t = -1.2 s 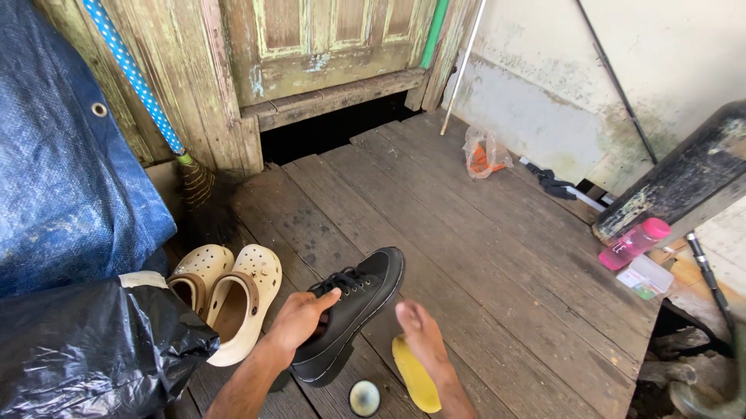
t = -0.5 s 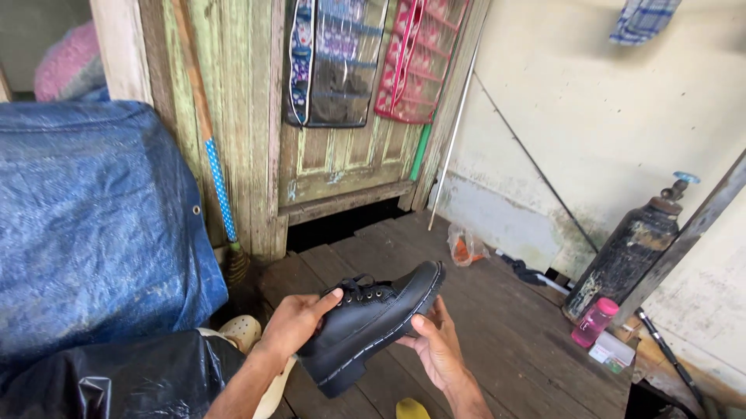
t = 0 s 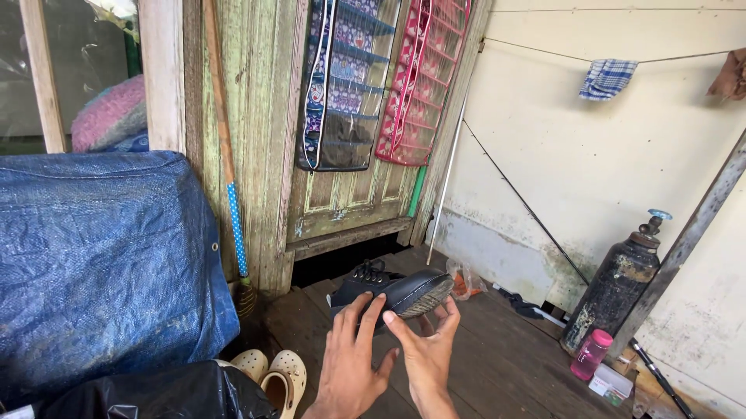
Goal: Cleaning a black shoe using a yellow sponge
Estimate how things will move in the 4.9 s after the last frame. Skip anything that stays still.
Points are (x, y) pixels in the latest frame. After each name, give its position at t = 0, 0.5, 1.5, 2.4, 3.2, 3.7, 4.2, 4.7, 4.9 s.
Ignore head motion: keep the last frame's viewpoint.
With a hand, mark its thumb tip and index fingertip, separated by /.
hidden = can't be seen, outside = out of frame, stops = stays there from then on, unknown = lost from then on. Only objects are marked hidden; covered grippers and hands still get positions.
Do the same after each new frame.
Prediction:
black lace-up shoe: (390, 296) (382, 291) (355, 296) (378, 328) (347, 328) (340, 325) (341, 330) (331, 332) (331, 332)
left hand: (393, 354)/(377, 294) (395, 345)/(343, 282) (348, 320)/(311, 280) (340, 326)/(297, 285) (353, 372)/(344, 293) (345, 366)/(342, 294) (342, 366)/(351, 298) (338, 365)/(346, 302) (324, 358)/(343, 308)
right hand: (389, 317)/(439, 295) (384, 317)/(416, 289) (380, 323)/(388, 301) (408, 317)/(434, 296) (373, 339)/(392, 313) (367, 343)/(391, 306) (383, 318)/(376, 324) (349, 360)/(368, 321) (351, 360)/(368, 321)

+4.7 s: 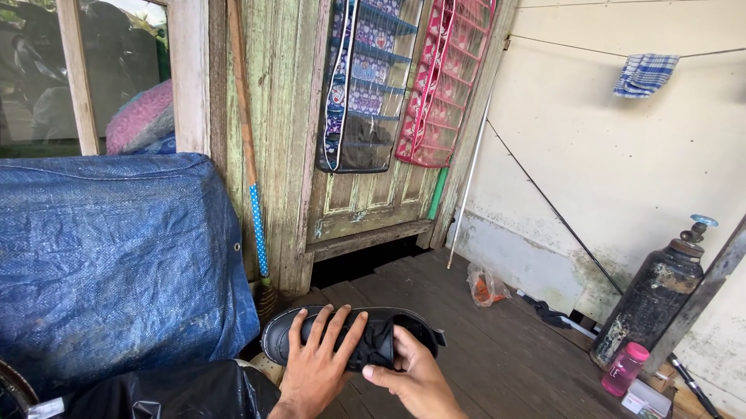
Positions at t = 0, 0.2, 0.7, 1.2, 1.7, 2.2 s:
black lace-up shoe: (350, 340) (350, 340) (347, 358) (345, 355) (368, 365) (380, 362)
left hand: (357, 374)/(365, 310) (342, 366)/(363, 316) (383, 397)/(373, 314) (377, 389)/(371, 315) (356, 414)/(345, 328) (369, 415)/(358, 318)
right hand: (368, 369)/(387, 328) (370, 369)/(387, 328) (375, 371)/(376, 337) (377, 387)/(370, 338) (403, 369)/(399, 334) (421, 359)/(419, 329)

